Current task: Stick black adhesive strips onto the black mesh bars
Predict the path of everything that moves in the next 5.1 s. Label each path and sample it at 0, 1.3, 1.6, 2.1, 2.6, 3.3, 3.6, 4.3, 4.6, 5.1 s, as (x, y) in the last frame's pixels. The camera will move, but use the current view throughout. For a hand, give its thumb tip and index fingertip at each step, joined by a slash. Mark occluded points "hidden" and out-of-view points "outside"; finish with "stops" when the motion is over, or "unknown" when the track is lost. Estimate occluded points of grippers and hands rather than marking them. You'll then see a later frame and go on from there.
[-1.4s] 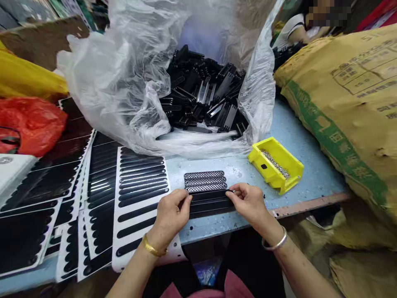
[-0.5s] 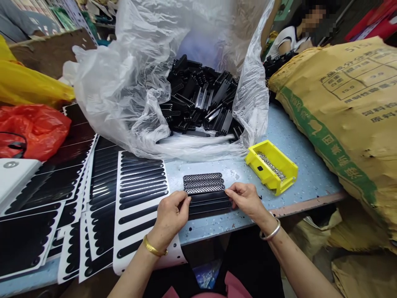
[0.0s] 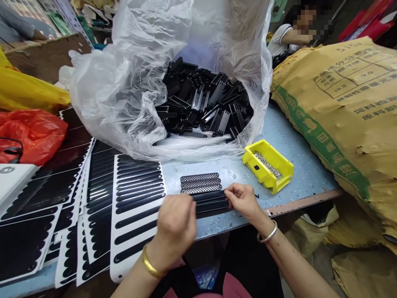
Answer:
white backing sheet of black strips: (139, 215) (145, 212) (147, 213) (150, 230) (151, 217) (142, 217) (141, 213) stops
black adhesive strip: (135, 250) (135, 250) (135, 250) (135, 250) (138, 260) (196, 197) (206, 183) (199, 194) (199, 185) (198, 193)
left hand: (196, 207)/(201, 206) (115, 289)/(107, 287) (128, 271)/(128, 274) (128, 280)/(141, 258) (128, 273)/(140, 256) (101, 264)/(102, 250) unknown
right hand: (224, 191)/(225, 195) (224, 206)/(218, 203) (206, 192)/(209, 195) (223, 178)/(220, 185) (137, 275)/(139, 260) (221, 179)/(218, 178) (236, 190)/(234, 187) (216, 191)/(217, 188) (216, 181)/(219, 184) (214, 187)/(219, 190)

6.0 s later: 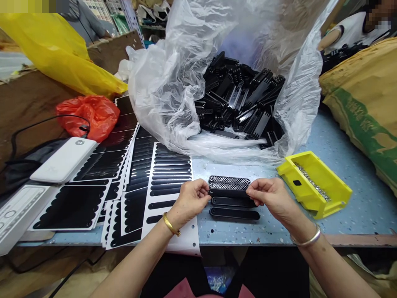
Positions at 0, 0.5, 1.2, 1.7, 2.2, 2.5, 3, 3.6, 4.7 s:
left hand: (209, 198)/(211, 194) (210, 198)/(211, 194) (210, 188)/(210, 192) (212, 189)/(211, 193) (217, 190)/(211, 192) stops

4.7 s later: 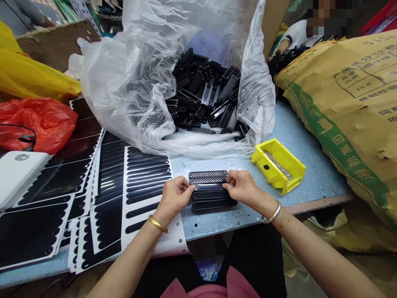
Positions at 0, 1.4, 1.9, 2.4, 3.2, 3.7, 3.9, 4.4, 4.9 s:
white backing sheet of black strips: (148, 204) (148, 204) (148, 204) (148, 204) (148, 204) (154, 209) (159, 217) (161, 221) (155, 217)
black adhesive strip: (209, 187) (210, 186) (210, 187) (212, 187) (210, 187) (197, 190) (198, 191) (211, 188) (211, 188)
black adhesive strip: (141, 225) (141, 225) (141, 225) (141, 225) (141, 225) (141, 225) (141, 225) (148, 246) (138, 243)
left hand: (197, 185)/(190, 190) (197, 185)/(190, 191) (197, 185)/(190, 191) (192, 185)/(190, 188) (176, 207)/(177, 190) (129, 267)/(129, 273) (135, 269)/(141, 278) (138, 265)/(147, 244) (139, 255)/(152, 249)
right hand: (225, 185)/(229, 187) (224, 183)/(231, 186) (225, 182)/(234, 186) (232, 178)/(232, 188) (230, 185)/(230, 194) (199, 184)/(200, 189) (195, 188)/(196, 194) (149, 256)/(147, 251) (131, 251)/(135, 252)

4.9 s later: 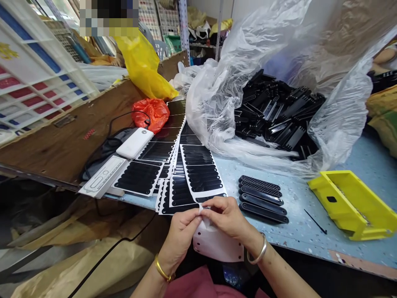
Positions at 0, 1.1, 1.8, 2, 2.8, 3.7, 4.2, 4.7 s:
white backing sheet of black strips: (210, 197) (210, 187) stops
black adhesive strip: (212, 205) (292, 191) (285, 176) (276, 178) (268, 179) stops
left hand: (206, 216)/(213, 217) (257, 182)/(252, 188) (245, 171)/(245, 170) (242, 177)/(248, 172) (243, 178)/(244, 181) (242, 178)/(243, 181) (242, 178)/(244, 181) (245, 180)/(243, 181)
right hand: (200, 210)/(200, 213) (300, 202)/(293, 191) (296, 185)/(298, 189) (296, 187)/(298, 191) (281, 186)/(284, 190) (279, 187)/(282, 190) stops

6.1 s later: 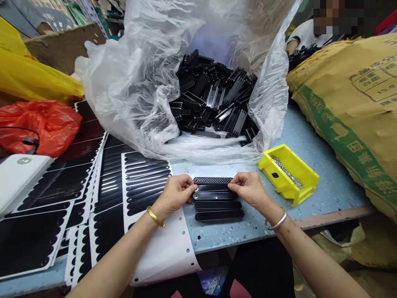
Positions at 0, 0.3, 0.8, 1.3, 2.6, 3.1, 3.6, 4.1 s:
left hand: (200, 187)/(195, 190) (199, 187)/(195, 190) (198, 186)/(195, 190) (196, 185)/(192, 190) (223, 217)/(228, 192) (230, 222)/(227, 191) (185, 191)/(185, 192) (191, 183)/(183, 198)
right hand: (230, 184)/(230, 187) (230, 185)/(231, 188) (230, 186)/(230, 188) (229, 186)/(230, 189) (228, 182)/(232, 192) (232, 183)/(234, 195) (229, 185)/(231, 196) (232, 186)/(234, 198)

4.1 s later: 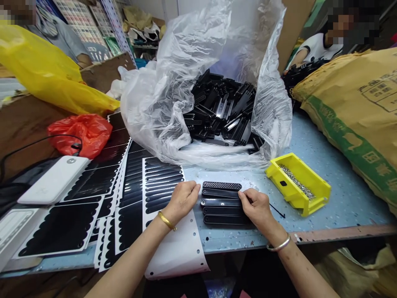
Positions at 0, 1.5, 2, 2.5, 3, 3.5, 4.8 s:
white backing sheet of black strips: (167, 214) (167, 214) (175, 225) (178, 238) (173, 235) (171, 234) (160, 216)
black adhesive strip: (169, 219) (169, 219) (169, 219) (169, 219) (172, 243) (165, 238) (236, 180)
left hand: (202, 185)/(194, 198) (143, 223)/(139, 226) (143, 266)/(151, 253) (165, 279)/(174, 267) (154, 263)/(161, 256) (154, 257)/(159, 254) (209, 180)/(211, 176)
right hand: (240, 191)/(242, 203) (222, 238)/(215, 239) (184, 250)/(181, 253) (186, 263)/(189, 271) (170, 259)/(168, 247) (164, 238)/(161, 241) (254, 186)/(253, 182)

